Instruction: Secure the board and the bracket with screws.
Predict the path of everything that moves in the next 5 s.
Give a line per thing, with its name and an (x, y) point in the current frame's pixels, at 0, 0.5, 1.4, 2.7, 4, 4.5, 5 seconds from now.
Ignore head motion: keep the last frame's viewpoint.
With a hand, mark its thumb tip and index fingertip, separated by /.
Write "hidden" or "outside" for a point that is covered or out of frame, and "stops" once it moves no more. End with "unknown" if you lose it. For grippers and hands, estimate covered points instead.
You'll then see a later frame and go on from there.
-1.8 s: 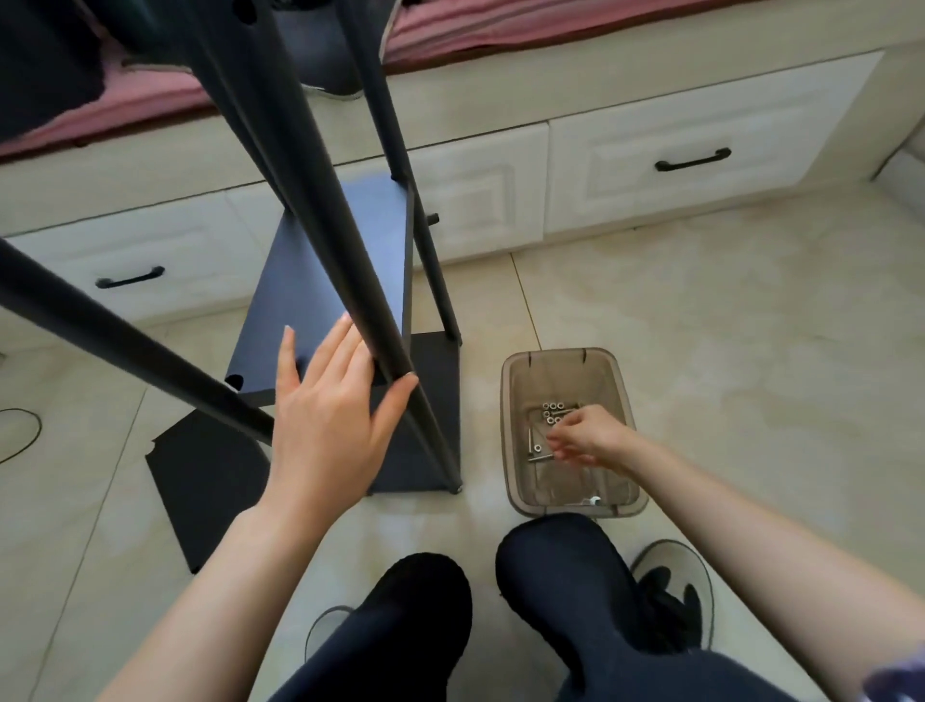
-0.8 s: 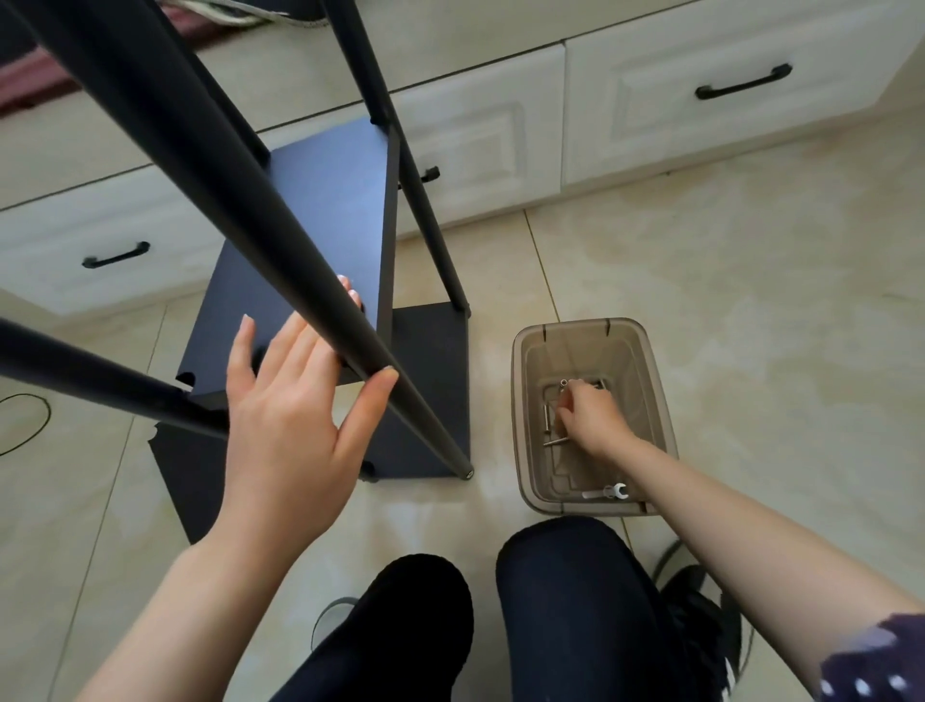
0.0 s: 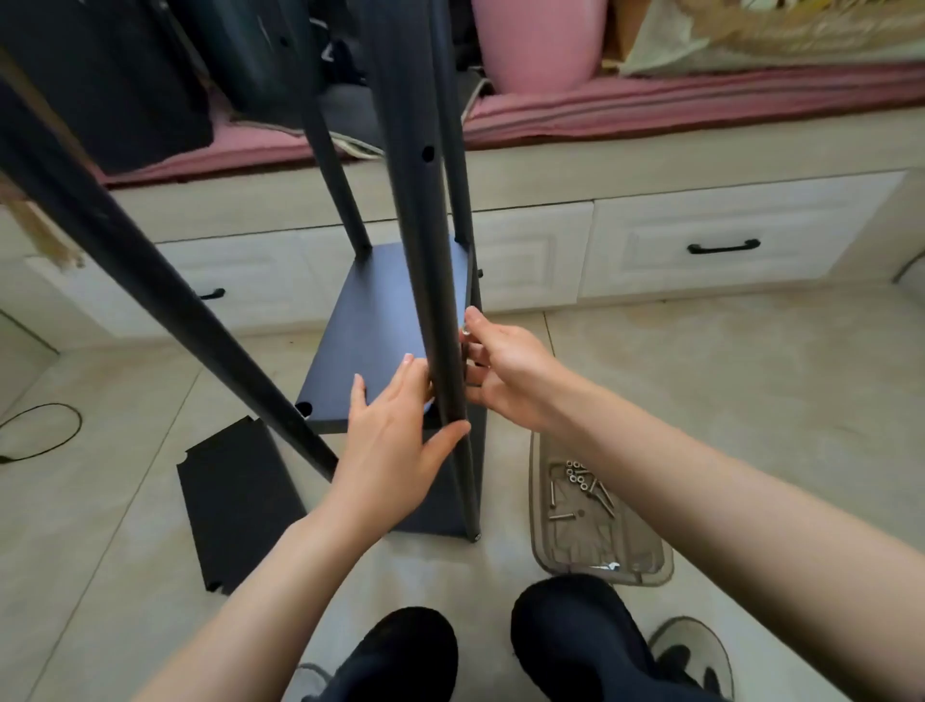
black shelf rack with four poles: (390, 330) (302, 346) (111, 498) (133, 547) (154, 526) (160, 522) (148, 536)
small silver nut: (465, 331) (384, 341) (139, 474) (165, 540) hidden hidden hidden
left hand: (461, 415)/(448, 364) (375, 432)/(357, 366) (123, 588)/(105, 551) (129, 670)/(115, 655) (148, 669)/(167, 573) (156, 666)/(161, 575) (150, 691)/(151, 595)
right hand: (463, 314)/(444, 341) (378, 322)/(374, 354) (134, 465)/(130, 495) (168, 527)/(160, 560) (172, 419)/(175, 416) (167, 446)/(198, 417) (148, 460)/(200, 427)

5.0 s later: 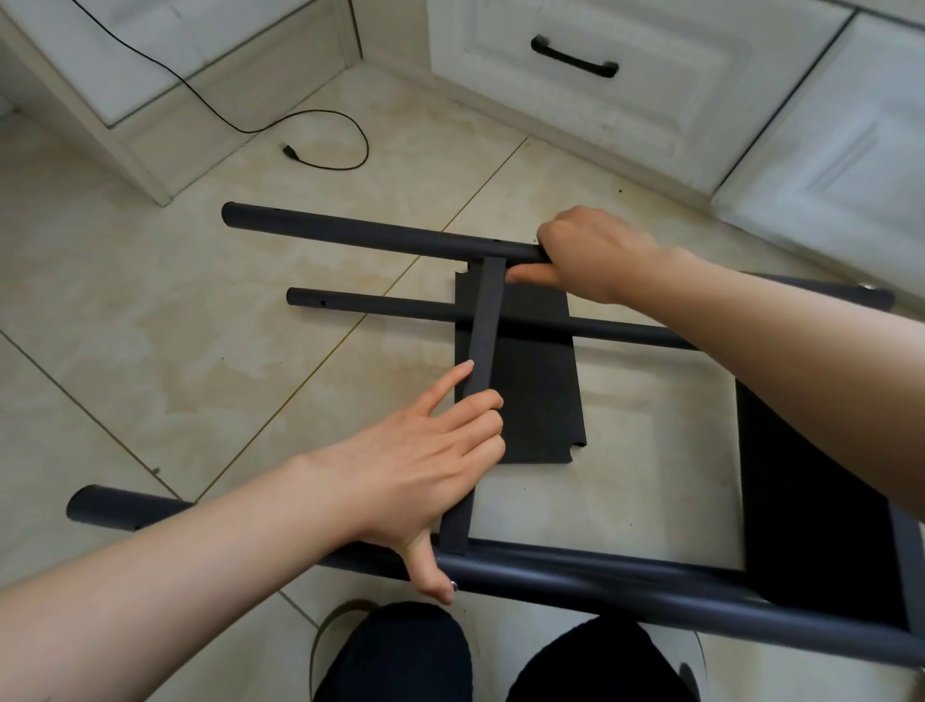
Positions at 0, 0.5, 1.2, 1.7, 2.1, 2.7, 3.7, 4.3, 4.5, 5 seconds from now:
black shelf rack with four poles: (478, 376) (480, 375) (482, 391) (484, 391) (486, 394) (479, 395) (486, 389) (500, 396) (496, 396) (481, 407)
small silver nut: hidden hidden (507, 489) (504, 498) (501, 506) (497, 518) hidden (533, 529) (509, 548) (497, 563)
left hand: (457, 597)/(461, 453) (470, 579)/(518, 417) (475, 580)/(491, 416) (465, 590)/(489, 425) (464, 599)/(498, 427) (465, 577)/(450, 456) (439, 570)/(435, 511) (451, 550)/(448, 535) (434, 530)/(428, 535) (418, 541)/(418, 558)
right hand: (502, 272)/(564, 262) (520, 248)/(548, 229) (508, 491)/(510, 496) (476, 509)/(474, 514) (466, 528)/(466, 523) (449, 551)/(471, 547) (461, 564)/(503, 550) (496, 579)/(519, 556) (465, 592)/(491, 576) (455, 614)/(464, 587)

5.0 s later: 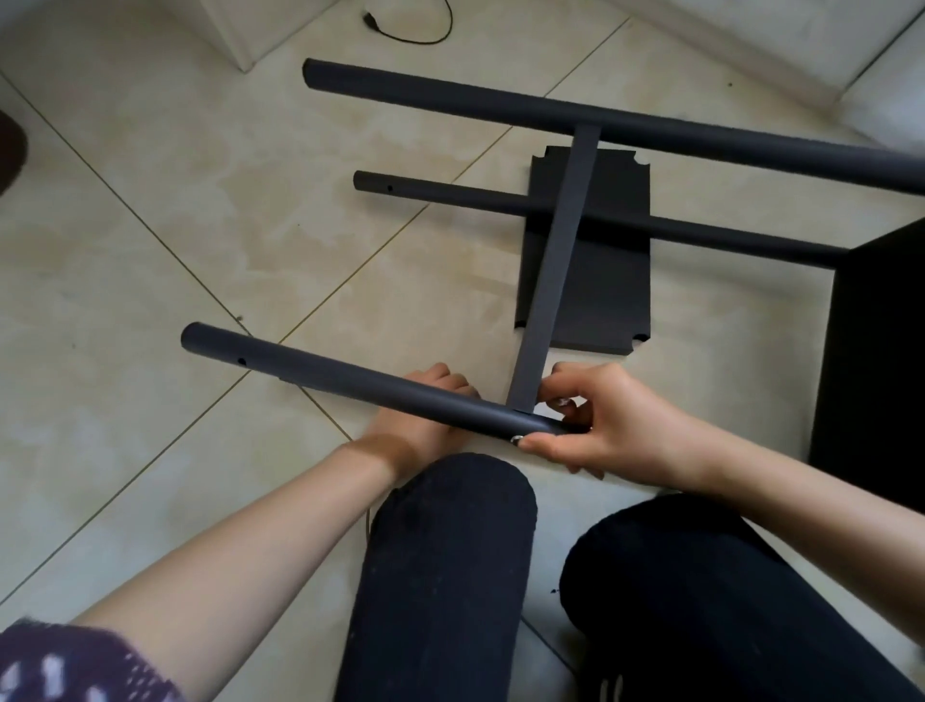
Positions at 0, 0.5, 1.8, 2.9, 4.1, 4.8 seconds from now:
left hand: (471, 406)/(470, 419) (393, 438)/(419, 448) (520, 474)/(531, 356) (520, 449)/(519, 368) (519, 452)/(529, 384) (520, 452)/(529, 384)
right hand: (516, 438)/(524, 421) (513, 453)/(534, 443) (555, 402)/(528, 394) (523, 417)/(528, 427) (514, 417)/(532, 436) (524, 418)/(527, 431)

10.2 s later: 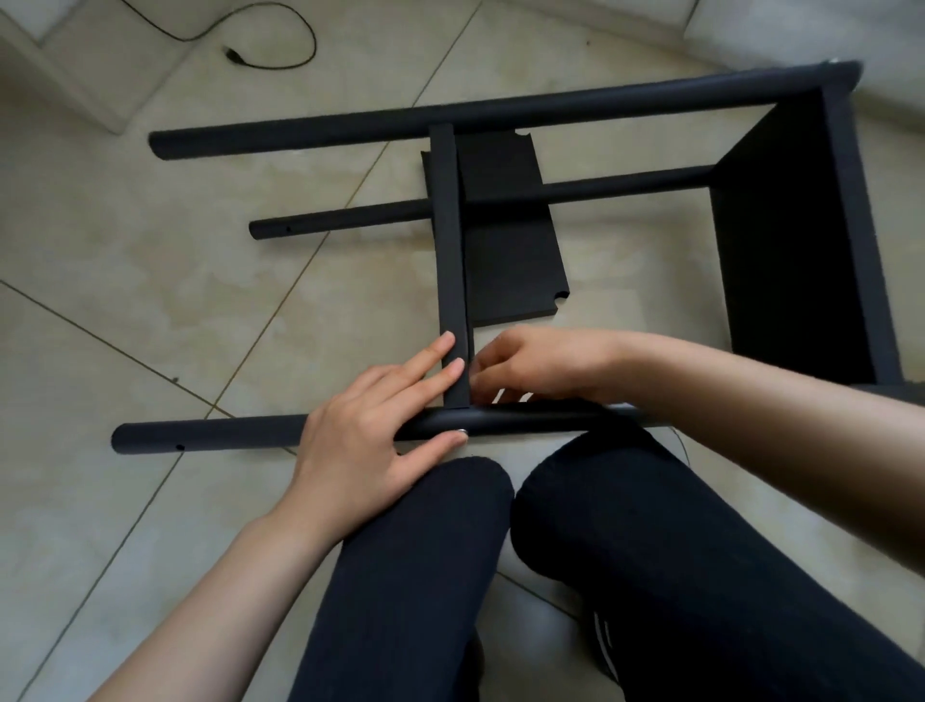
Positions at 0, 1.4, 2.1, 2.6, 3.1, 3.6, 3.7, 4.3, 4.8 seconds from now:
black shelf rack with four poles: (452, 268) (480, 232) outside hidden hidden outside hidden hidden hidden
left hand: (462, 427)/(459, 361) (341, 274)/(322, 254) unknown
right hand: (467, 386)/(469, 403) (556, 312)/(521, 281) (898, 224)/(864, 137) outside outside unknown

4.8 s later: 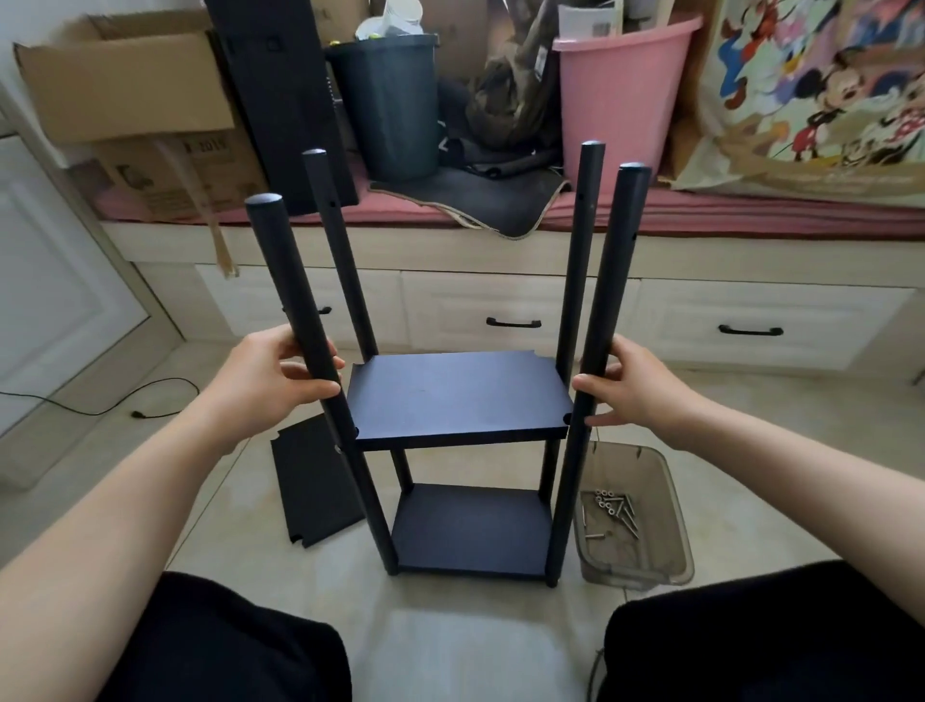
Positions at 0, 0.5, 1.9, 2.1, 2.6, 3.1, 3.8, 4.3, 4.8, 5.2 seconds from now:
left hand: (333, 389)/(332, 356) (336, 427)/(318, 442) (468, 455)/(506, 406) (471, 457)/(509, 411) (491, 442)/(533, 407) (440, 370)/(448, 366) (336, 385)/(334, 379) (380, 383)/(356, 352) (382, 366)/(361, 362) (380, 364)/(364, 362)
right hand: (574, 378)/(574, 357) (564, 353)/(564, 340) (566, 340)/(570, 311) (565, 343)/(570, 322) (540, 389)/(546, 380) (546, 406)/(558, 412) (547, 407)/(555, 416) (545, 394)/(554, 392) (555, 425)/(561, 398) (566, 443)/(559, 425)

